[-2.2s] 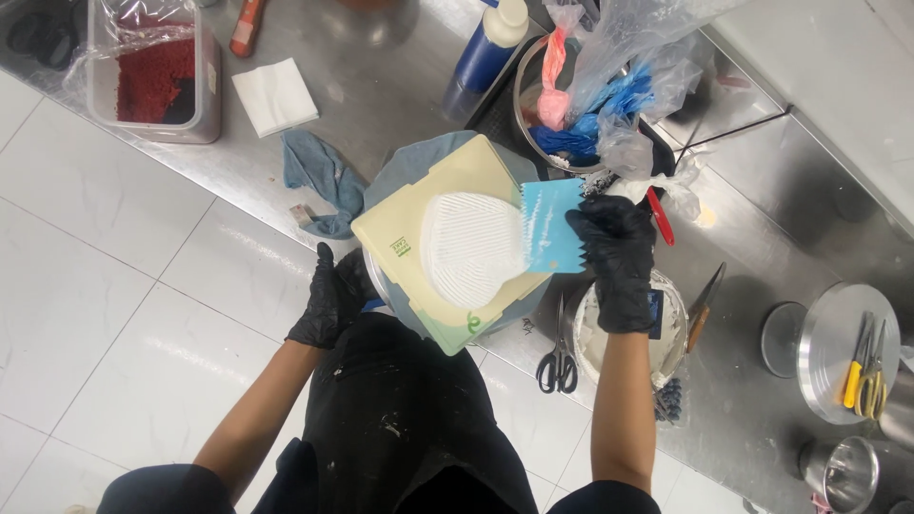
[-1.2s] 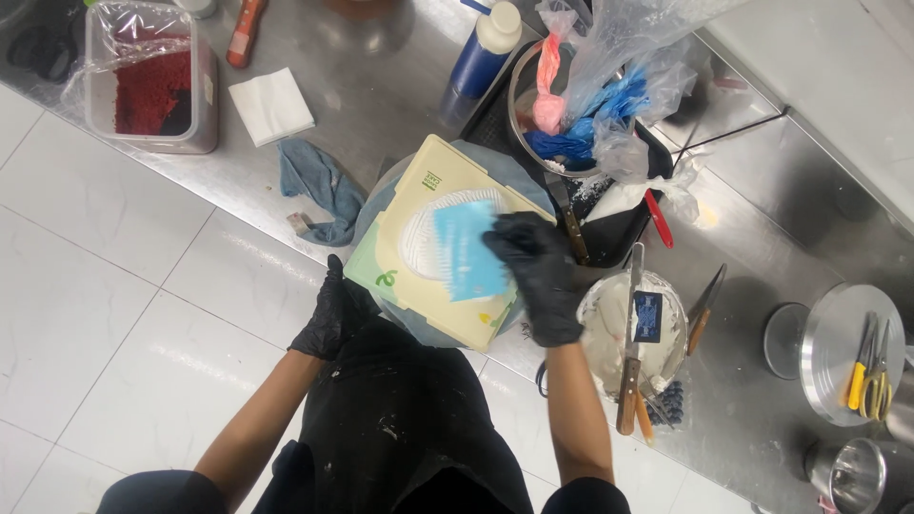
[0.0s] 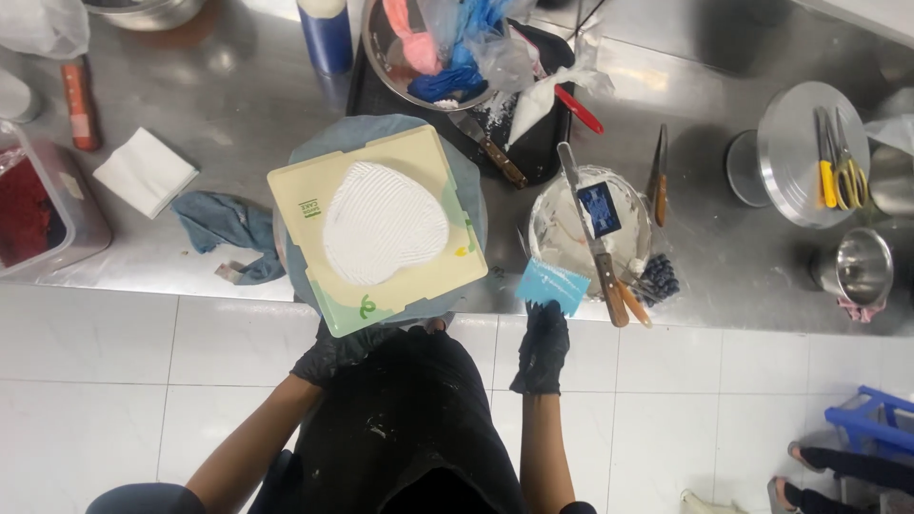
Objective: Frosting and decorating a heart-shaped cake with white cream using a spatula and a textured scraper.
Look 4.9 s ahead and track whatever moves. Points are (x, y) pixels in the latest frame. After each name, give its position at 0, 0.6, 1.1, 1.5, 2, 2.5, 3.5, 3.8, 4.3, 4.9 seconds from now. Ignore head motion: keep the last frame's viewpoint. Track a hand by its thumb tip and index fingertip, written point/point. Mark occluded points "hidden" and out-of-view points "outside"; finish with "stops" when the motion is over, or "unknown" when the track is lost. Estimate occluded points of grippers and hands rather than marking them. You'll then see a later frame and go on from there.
light blue toothed scraper: (553, 287) (553, 358) (580, 322) (505, 247) (457, 207) (446, 211) (454, 248) (461, 251) stops
turntable covered with blue-grey cloth: (381, 226) (384, 221) (376, 231) (376, 234) (364, 235) (373, 228) (377, 226) (382, 225) stops
left hand: (386, 311)/(382, 282) (389, 310)/(383, 280) (269, 287)/(312, 270) (233, 280)/(285, 260) (227, 281)/(281, 260) (245, 284)/(303, 270) (302, 294)/(335, 279) (310, 294)/(341, 277) (299, 291)/(333, 276) (300, 292)/(336, 277)
right hand: (557, 306)/(552, 303) (561, 355)/(549, 342) (570, 343)/(557, 318) (517, 276)/(519, 266) (461, 248)/(465, 239) (446, 247)/(450, 245) (458, 281)/(458, 271) (463, 286)/(464, 278) (466, 282)/(466, 273) (462, 288)/(466, 284)

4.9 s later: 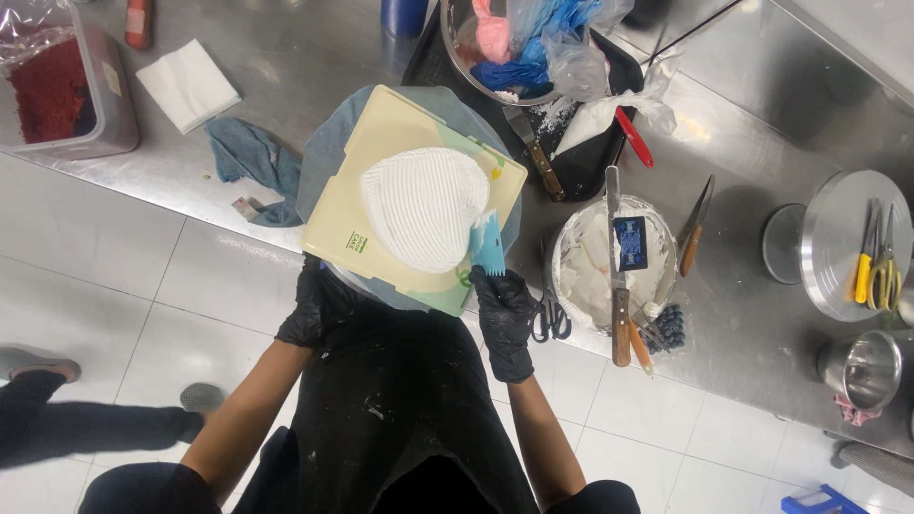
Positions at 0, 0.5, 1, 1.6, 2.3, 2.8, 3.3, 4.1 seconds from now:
light blue toothed scraper: (488, 244) (492, 247) (495, 243) (505, 242) (520, 238) (507, 234) (493, 245) (499, 216)
white heart-shaped cake on square board: (421, 206) (421, 206) (420, 207) (421, 205) (430, 196) (431, 191) (417, 182) (415, 179)
left hand: (311, 243)/(349, 237) (282, 236)/(333, 227) (285, 236)/(336, 230) (300, 242)/(346, 238) (299, 243)/(343, 243) (325, 251)/(351, 247) (317, 250)/(345, 243) (304, 245)/(343, 237)
right hand: (477, 279)/(482, 277) (494, 275)/(499, 264) (508, 273)/(504, 256) (511, 265)/(513, 256) (514, 268)/(519, 267) (501, 268)/(501, 260) (489, 275)/(494, 268) (493, 250)/(500, 250)

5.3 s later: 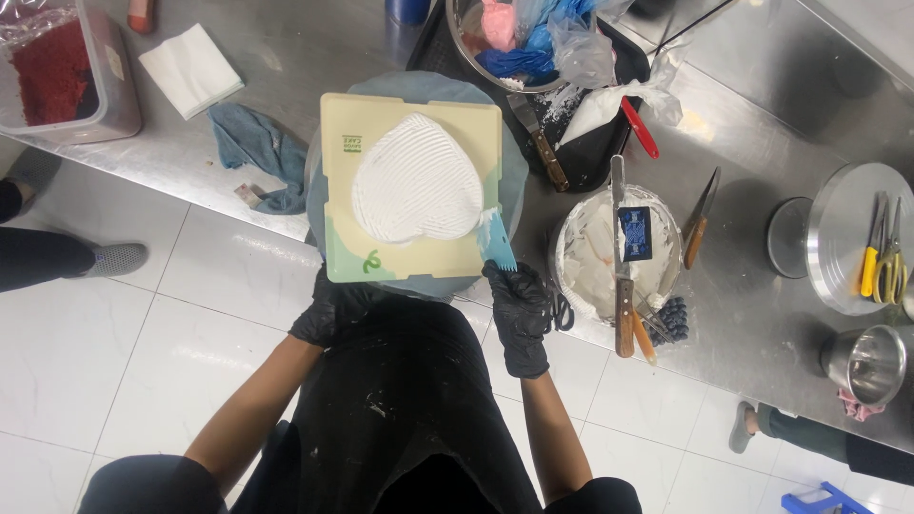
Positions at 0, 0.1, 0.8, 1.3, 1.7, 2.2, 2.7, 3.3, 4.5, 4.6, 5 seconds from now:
light blue toothed scraper: (497, 240) (499, 239) (488, 240) (507, 231) (510, 230) (516, 232) (496, 233) (582, 316) (579, 305) (576, 310) (547, 360)
left hand: (338, 242)/(362, 232) (349, 245)/(370, 234) (348, 247)/(376, 237) (300, 229)/(345, 224) (332, 243)/(357, 232) (322, 239)/(355, 232) (304, 235)/(346, 233) (337, 246)/(364, 241) (415, 284)/(411, 253) stops
right hand: (491, 271)/(494, 266) (491, 269)/(495, 264) (478, 271)/(484, 270) (511, 254)/(511, 250) (513, 262)/(516, 267) (510, 260)/(515, 273) (490, 265)/(494, 272) (571, 340)/(577, 331) (586, 329)/(583, 330) (583, 334)/(580, 333) (564, 374)/(571, 359)

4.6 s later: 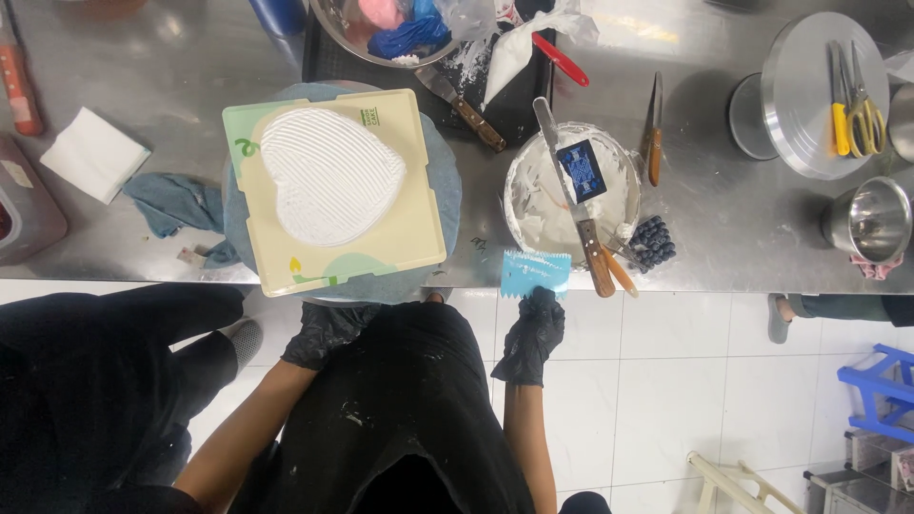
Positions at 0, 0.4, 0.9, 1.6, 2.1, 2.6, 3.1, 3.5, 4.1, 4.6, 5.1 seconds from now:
light blue toothed scraper: (536, 274) (512, 335) (479, 207) (411, 178) (400, 201) (420, 241) (398, 261) (385, 261) (389, 260) (385, 265) (387, 276)
white heart-shaped cake on square board: (331, 180) (332, 187) (327, 197) (329, 199) (323, 204) (332, 201) (342, 209) (340, 208) (344, 208) (334, 202) (336, 196)
turntable covered with blue-grey cloth: (341, 193) (339, 198) (330, 214) (330, 212) (333, 211) (335, 205) (334, 202) (331, 202) (336, 201) (332, 200) (339, 201)
left hand: (371, 298)/(358, 267) (365, 298)/(354, 268) (289, 281)/(268, 246) (216, 284)/(265, 265) (246, 286)/(277, 270) (283, 287)/(317, 271) (296, 288)/(314, 275) (289, 286)/(305, 272) (281, 288)/(301, 275) (219, 282)/(274, 263) (277, 278)/(310, 256)
right hand: (550, 296)/(546, 296) (530, 345)/(535, 327) (491, 239)/(490, 242) (419, 218)/(419, 205) (407, 236)/(407, 232) (422, 272)/(425, 269) (401, 289)/(405, 292) (388, 286)/(390, 279) (397, 279)/(400, 269) (393, 282)/(393, 266) (391, 288)/(388, 274)

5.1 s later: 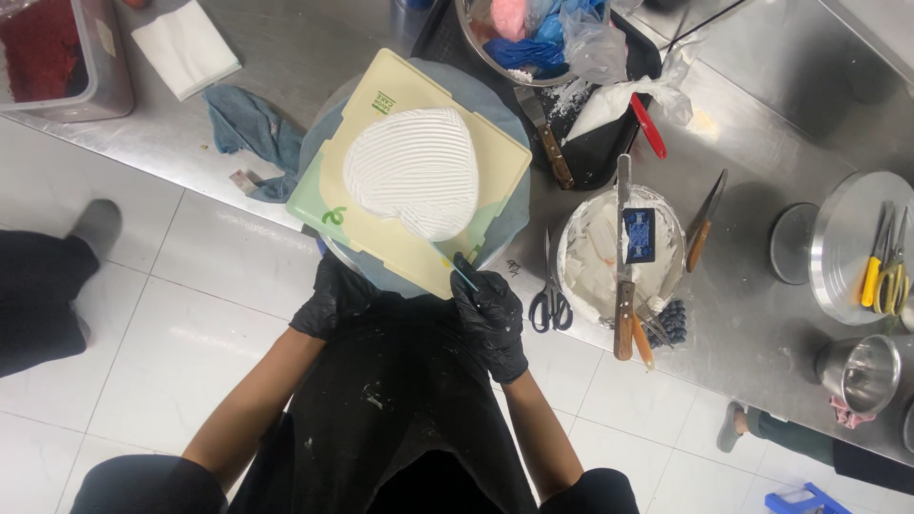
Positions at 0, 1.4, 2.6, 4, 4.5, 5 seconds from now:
light blue toothed scraper: (458, 270) (570, 322) (488, 299) (468, 257) (489, 261) (492, 242)
white heart-shaped cake on square board: (413, 173) (413, 163) (412, 178) (419, 189) (423, 183) (432, 172)
left hand: (331, 231)/(365, 221) (262, 207)/(325, 207) (339, 236)/(362, 227) (283, 216)/(326, 207) (301, 221)/(349, 218) (328, 240)/(358, 231)
right hand: (457, 282)/(461, 269) (558, 339)/(552, 340) (479, 325)/(480, 321) (460, 286)/(464, 275) (478, 288)/(483, 286) (476, 268)/(479, 266)

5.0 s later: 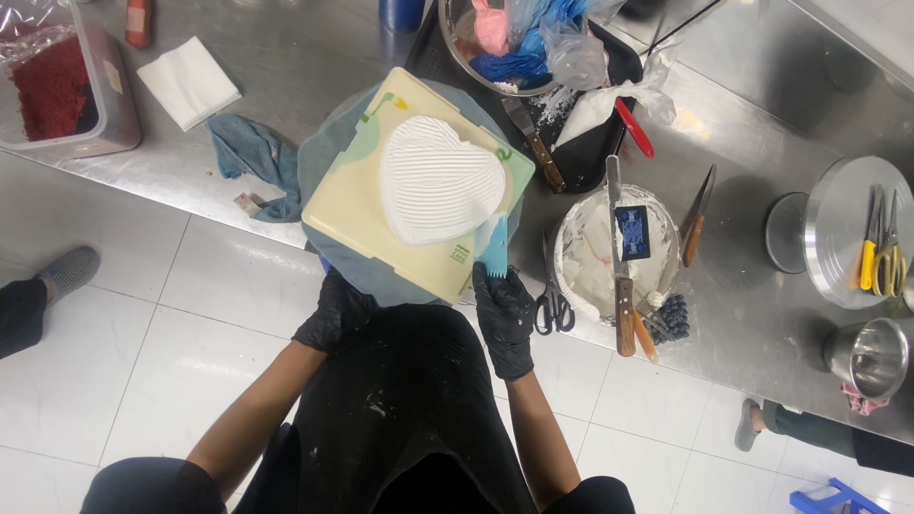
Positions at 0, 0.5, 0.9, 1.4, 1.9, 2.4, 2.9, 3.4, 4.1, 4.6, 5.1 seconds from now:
light blue toothed scraper: (494, 246) (478, 253) (496, 249) (487, 218) (475, 241) (487, 251) (557, 331) (573, 304) (477, 241) (493, 165) (492, 165)
white heart-shaped cake on square board: (433, 181) (424, 177) (416, 173) (420, 173) (409, 183) (414, 189) (414, 199) (412, 197) (436, 191) (448, 196) (442, 198)
turntable covered with blue-grey cloth: (408, 193) (411, 194) (408, 198) (412, 195) (414, 193) (413, 188) (404, 193) (404, 190) (433, 199) (440, 203) (429, 206)
left hand: (335, 253)/(363, 243) (336, 250)/(365, 240) (292, 239)/(337, 231) (292, 239)/(341, 234) (309, 243)/(349, 235) (335, 252)/(369, 244) (329, 253)/(368, 242) (315, 239)/(347, 235) (311, 247)/(356, 254) (298, 232)/(340, 231) (298, 229)/(343, 219)
right hand: (480, 272)/(483, 269) (468, 282)/(471, 276) (484, 278)/(489, 286) (476, 249)/(480, 266) (467, 272)/(464, 268) (476, 280)/(477, 277) (561, 356)/(565, 340) (574, 323)/(582, 312) (500, 245)/(523, 231) (509, 164)/(526, 147) (509, 164)/(525, 150)

